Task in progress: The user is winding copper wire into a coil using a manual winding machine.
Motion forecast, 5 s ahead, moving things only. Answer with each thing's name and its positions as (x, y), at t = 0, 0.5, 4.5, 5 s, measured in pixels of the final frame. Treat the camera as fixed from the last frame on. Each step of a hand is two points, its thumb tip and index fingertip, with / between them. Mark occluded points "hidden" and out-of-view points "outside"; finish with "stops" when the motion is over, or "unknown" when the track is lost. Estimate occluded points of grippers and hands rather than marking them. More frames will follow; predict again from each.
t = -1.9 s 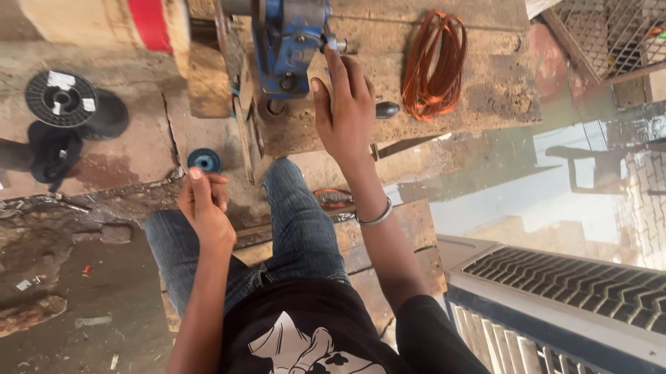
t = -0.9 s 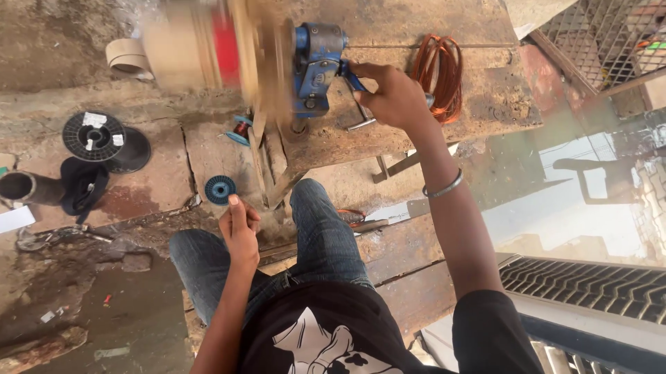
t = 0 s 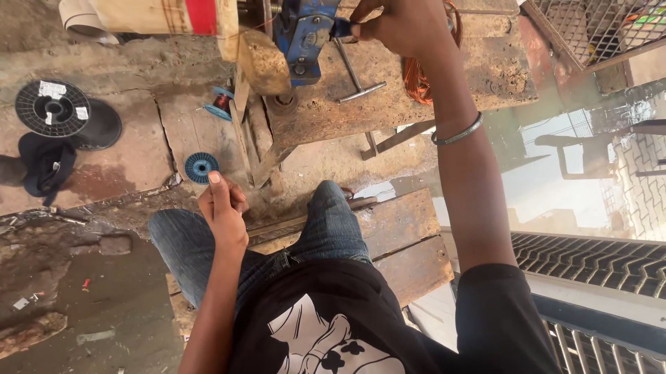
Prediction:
thin copper wire winding: (173, 15) (174, 17) (161, 58) (123, 71)
left hand: (210, 177)/(235, 200) (207, 178)/(233, 199) (197, 184)/(220, 205) (188, 191)/(213, 212)

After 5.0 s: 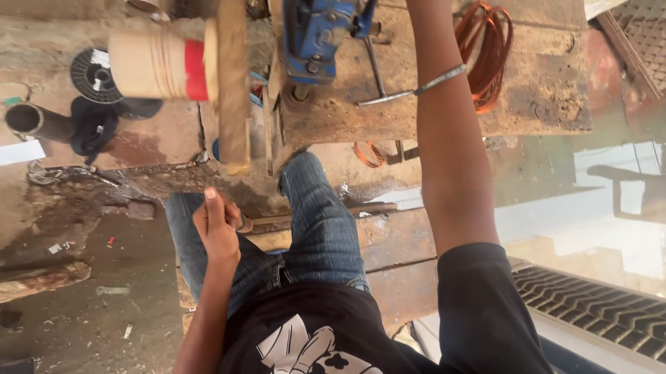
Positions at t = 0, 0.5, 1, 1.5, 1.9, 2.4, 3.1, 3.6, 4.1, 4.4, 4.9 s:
blue crank handle with black grip: hidden hidden (383, 2) (382, 21) (377, 37) (387, 53) (365, 83) (369, 88) (408, 39) (395, 11) (376, 40)
wooden winding frame with two bobbins: hidden hidden (273, 0) (279, 8) outside (287, 1) (265, 10) (254, 7) (254, 1) (273, 30) (259, 15)
thin copper wire winding: (161, 64) (201, 38) outside outside outside outside (207, 8) (201, 3) (207, 4) (209, 4) (203, 5)
left hand: (207, 192)/(230, 215) (220, 193)/(241, 217) (221, 164)/(247, 191) (218, 168)/(245, 195) (225, 175)/(248, 201) (224, 178)/(249, 205) (225, 182)/(249, 206) (223, 184)/(247, 209) (225, 187)/(246, 208) (225, 187)/(248, 206) (222, 186)/(246, 200)

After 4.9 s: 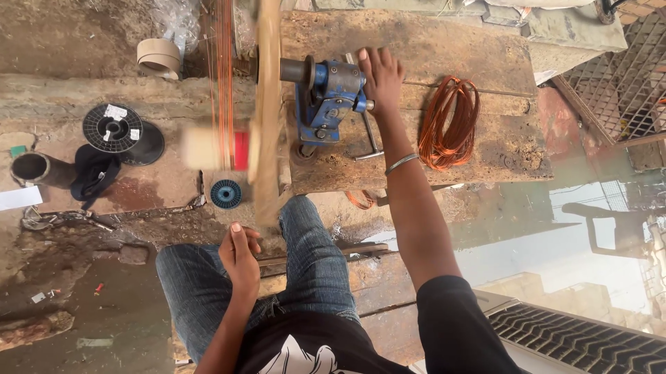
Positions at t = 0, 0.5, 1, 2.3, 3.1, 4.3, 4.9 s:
blue crank handle with black grip: (368, 96) (361, 127) (385, 120) (393, 119) (359, 132) (360, 144) (380, 60)
thin copper wire winding: (223, 75) (226, 73) (223, 68) (225, 79) (232, 79) (228, 75) (236, 68)
right hand: (368, 60)/(367, 57) (357, 130)/(357, 130) (416, 83)/(410, 111) (427, 86)/(418, 86) (352, 144)/(360, 134) (361, 153)/(366, 150) (378, 64)/(396, 22)

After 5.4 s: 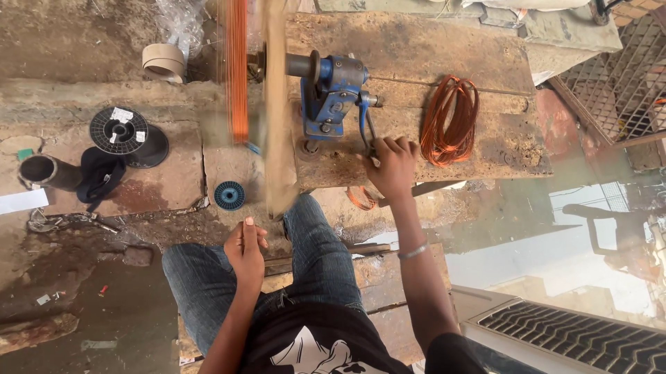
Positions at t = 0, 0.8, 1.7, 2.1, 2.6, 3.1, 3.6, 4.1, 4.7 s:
blue crank handle with black grip: (365, 137) (373, 97) (377, 58) (372, 108) (366, 130) (377, 136) (402, 79) (373, 88) (378, 137)
wooden winding frame with two bobbins: (275, 73) (282, 76) (279, 72) (287, 87) (278, 52) (283, 81) (285, 77) (282, 67) (284, 76)
thin copper wire winding: (238, 68) (246, 75) (242, 69) (252, 83) (242, 49) (240, 77) (249, 71) (249, 57) (242, 67)
left hand: (249, 221)/(263, 233) (251, 222)/(265, 234) (257, 206)/(254, 233) (255, 190)/(252, 217) (259, 181)/(267, 197) (248, 209)/(260, 224) (253, 215)/(264, 232) stops
right hand: (361, 151)/(374, 146) (356, 115)/(368, 96) (370, 60)/(382, 31) (361, 115)/(366, 96) (364, 141)/(373, 142) (392, 141)/(389, 142) (426, 42)/(418, 48) (371, 80)/(373, 40) (392, 145)/(392, 139)

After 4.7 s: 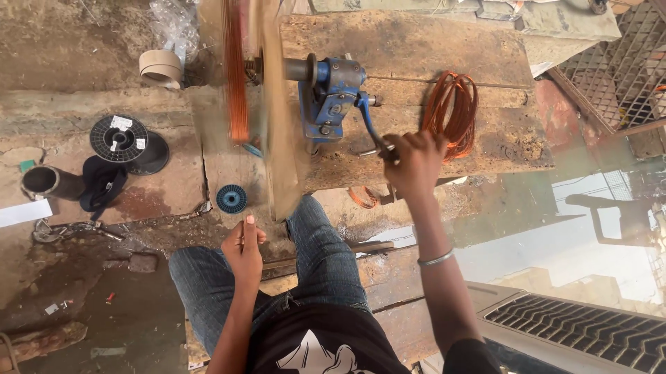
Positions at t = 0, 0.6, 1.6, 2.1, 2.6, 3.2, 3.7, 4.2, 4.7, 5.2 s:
blue crank handle with black grip: (375, 135) (370, 68) (376, 56) (361, 133) (381, 58) (365, 136) (377, 58) (369, 101) (370, 122) (370, 122)
wooden winding frame with two bobbins: (278, 78) (288, 77) (280, 76) (277, 70) (280, 72) (279, 78) (277, 76) (314, 72) (283, 94) (283, 87)
thin copper wire winding: (236, 71) (246, 65) (239, 70) (242, 61) (245, 74) (239, 74) (242, 75) (256, 64) (245, 87) (241, 80)
left hand: (250, 219)/(262, 235) (252, 218)/(262, 235) (247, 224)/(260, 243) (249, 224)/(262, 240) (253, 225)/(265, 242) (253, 225)/(266, 240) (252, 220)/(260, 246) (257, 199)/(254, 225) (260, 189)/(262, 219) (256, 206)/(266, 231)
right hand: (389, 143)/(389, 136) (364, 71)/(371, 41) (380, 41)/(404, 1) (360, 147)/(374, 141) (390, 33)/(409, 11) (368, 147)/(376, 143) (372, 44)/(403, 14) (360, 112)/(368, 94) (340, 161)/(358, 129) (326, 119)/(317, 113)

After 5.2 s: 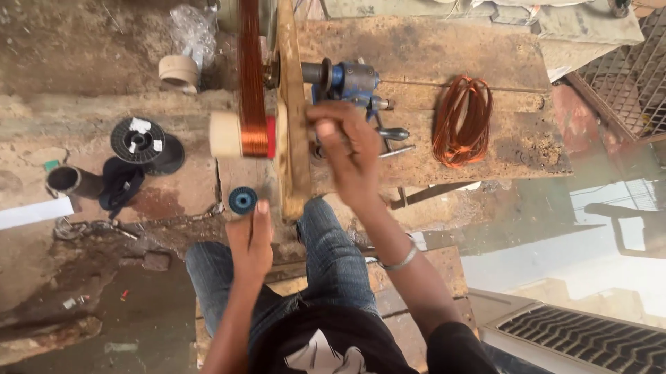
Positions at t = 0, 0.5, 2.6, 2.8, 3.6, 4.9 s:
wooden winding frame with two bobbins: (292, 88) (292, 89) hidden (281, 73) (276, 65) (292, 69)
thin copper wire winding: (252, 81) (247, 64) hidden (237, 57) (234, 58) (245, 70)
left hand: (263, 205)/(271, 230) (273, 133)/(270, 101) (218, 51)/(200, 27) (218, 80)/(224, 78) (224, 198)/(211, 146) outside/(231, 33)
right hand: (333, 121)/(324, 114) (325, 123)/(326, 120) (150, 245)/(203, 259) unknown

